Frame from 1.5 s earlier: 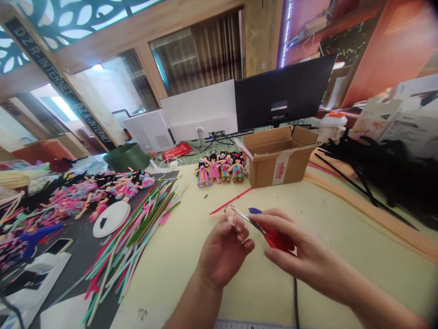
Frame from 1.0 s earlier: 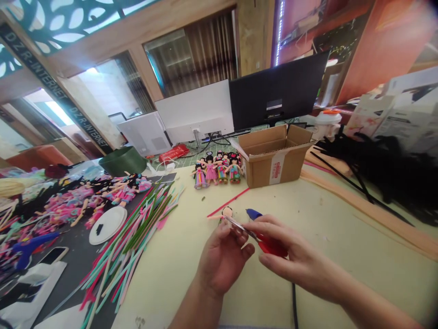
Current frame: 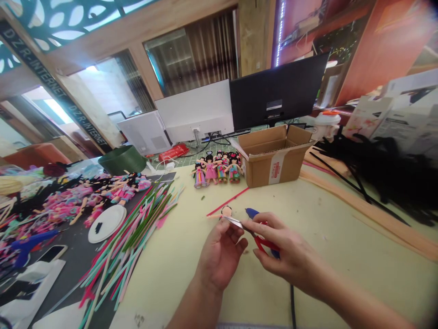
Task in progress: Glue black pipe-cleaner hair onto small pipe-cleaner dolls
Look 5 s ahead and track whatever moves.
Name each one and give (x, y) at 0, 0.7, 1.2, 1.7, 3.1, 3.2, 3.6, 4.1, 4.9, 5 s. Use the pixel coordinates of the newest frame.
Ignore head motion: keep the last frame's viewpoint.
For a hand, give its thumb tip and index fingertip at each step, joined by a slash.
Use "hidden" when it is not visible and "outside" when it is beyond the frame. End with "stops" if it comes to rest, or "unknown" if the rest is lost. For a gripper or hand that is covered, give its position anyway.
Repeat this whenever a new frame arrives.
red-handled scissors: (259, 240) (260, 239) (289, 209) (299, 214) stops
small peach pipe-cleaner piece: (228, 220) (229, 219) (231, 220) (249, 231) (255, 235) stops
left hand: (229, 220)/(230, 214) (228, 218)/(230, 216) (231, 220)/(232, 225) (248, 230)/(248, 236) (252, 234)/(254, 241) (251, 234)/(253, 240) (252, 234)/(253, 243) (255, 234)/(253, 240) (249, 234)/(250, 243) (249, 233)/(250, 242)
right hand: (261, 247)/(240, 222) (260, 247)/(240, 221) (286, 212)/(287, 211) (262, 235)/(257, 228) (261, 237)/(255, 234) (260, 237)/(257, 231) (259, 239)/(256, 239) (261, 236)/(257, 235) (259, 234)/(256, 239) (259, 233)/(260, 241)

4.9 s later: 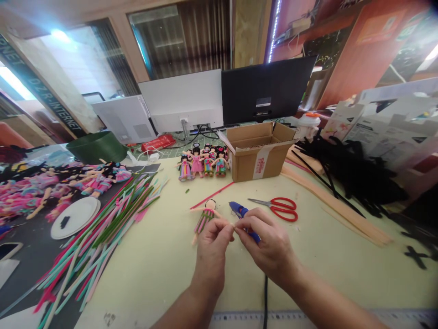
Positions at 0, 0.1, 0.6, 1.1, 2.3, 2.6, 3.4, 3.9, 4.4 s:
small peach pipe-cleaner piece: (233, 227) (233, 227) (235, 224) (237, 225) (228, 218) (226, 219) (235, 226) stops
left hand: (231, 225)/(231, 234) (231, 224)/(231, 233) (235, 224)/(237, 230) (238, 230)/(239, 218) (226, 222)/(228, 218) (222, 224)/(226, 221) (239, 233)/(230, 226) (235, 231)/(236, 229) (233, 231)/(234, 231)
right hand: (240, 225)/(237, 230) (240, 225)/(240, 232) (240, 224)/(238, 227) (238, 222)/(240, 229) (244, 216)/(233, 227) (241, 228)/(223, 218) (236, 222)/(243, 233) stops

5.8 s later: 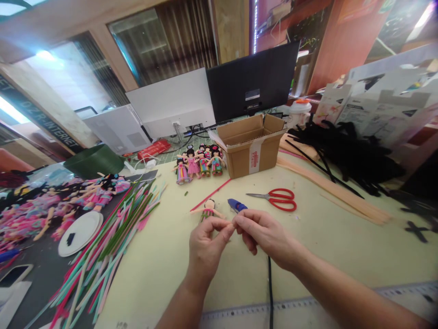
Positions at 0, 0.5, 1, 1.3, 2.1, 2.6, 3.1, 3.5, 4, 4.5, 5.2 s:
left hand: (231, 225)/(230, 228) (230, 222)/(233, 223) (231, 223)/(232, 222) (229, 224)/(230, 226) (226, 220)/(228, 224) (226, 221)/(233, 219) (232, 225)/(232, 230) (233, 226)/(233, 232) (235, 230)/(229, 233) (213, 214)/(216, 210) (203, 212)/(204, 206)
right hand: (235, 217)/(239, 232) (236, 226)/(233, 226) (234, 222)/(237, 225) (235, 223)/(235, 223) (235, 221)/(238, 226) (234, 224)/(239, 230) (235, 223)/(238, 229) (235, 226)/(236, 230) (233, 228)/(237, 232) (237, 243)/(238, 251) (242, 237)/(234, 240)

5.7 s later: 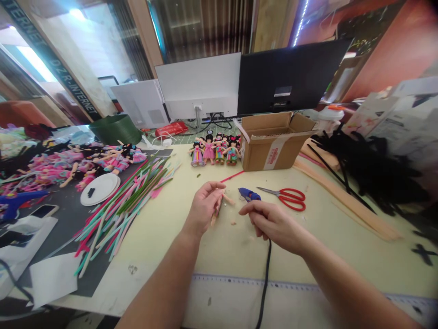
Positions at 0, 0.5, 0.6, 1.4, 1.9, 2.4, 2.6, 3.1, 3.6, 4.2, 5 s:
left hand: (223, 190)/(225, 188) (240, 203)/(247, 211) (239, 203)/(244, 211) (250, 201)/(254, 198) (158, 141)/(198, 148) (198, 165)/(228, 175) (197, 156)/(232, 169) (101, 131)/(158, 148) (284, 197)/(356, 219) (170, 198)/(184, 197) (222, 209)/(240, 223)
right hand: (252, 216)/(241, 217) (261, 205)/(254, 201) (286, 197)/(278, 191) (252, 236)/(238, 216) (241, 229)/(233, 212) (233, 218)/(221, 202) (209, 238)/(201, 233) (270, 183)/(244, 168) (412, 239)/(378, 224) (245, 219)/(247, 222) (399, 224)/(392, 233)

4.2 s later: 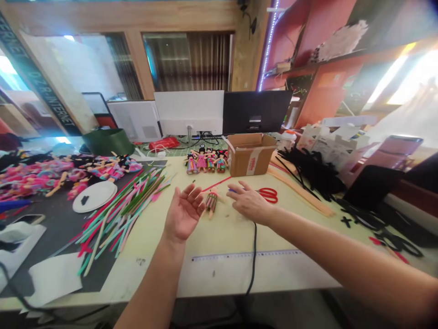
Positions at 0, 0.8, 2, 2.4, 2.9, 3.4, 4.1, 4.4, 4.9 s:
left hand: (180, 190)/(193, 186) (222, 191)/(236, 196) outside outside outside outside outside outside outside
right hand: (236, 207)/(238, 209) (317, 189)/(315, 196) outside outside outside outside outside outside outside

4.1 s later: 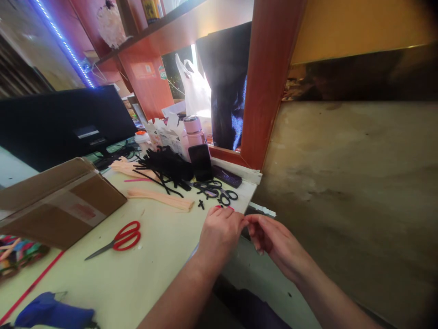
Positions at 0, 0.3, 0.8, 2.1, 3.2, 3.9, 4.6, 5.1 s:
left hand: (246, 220)/(242, 223) (245, 222)/(243, 233) (253, 221)/(251, 234) (224, 209)/(247, 209) (194, 220)/(218, 219) (170, 266)/(173, 263) (89, 294)/(102, 298) outside
right hand: (259, 215)/(244, 221) (264, 216)/(249, 220) (257, 225)/(252, 233) (256, 219)/(260, 227) (242, 216)/(233, 212) (171, 254)/(182, 258) (104, 288)/(108, 271) outside

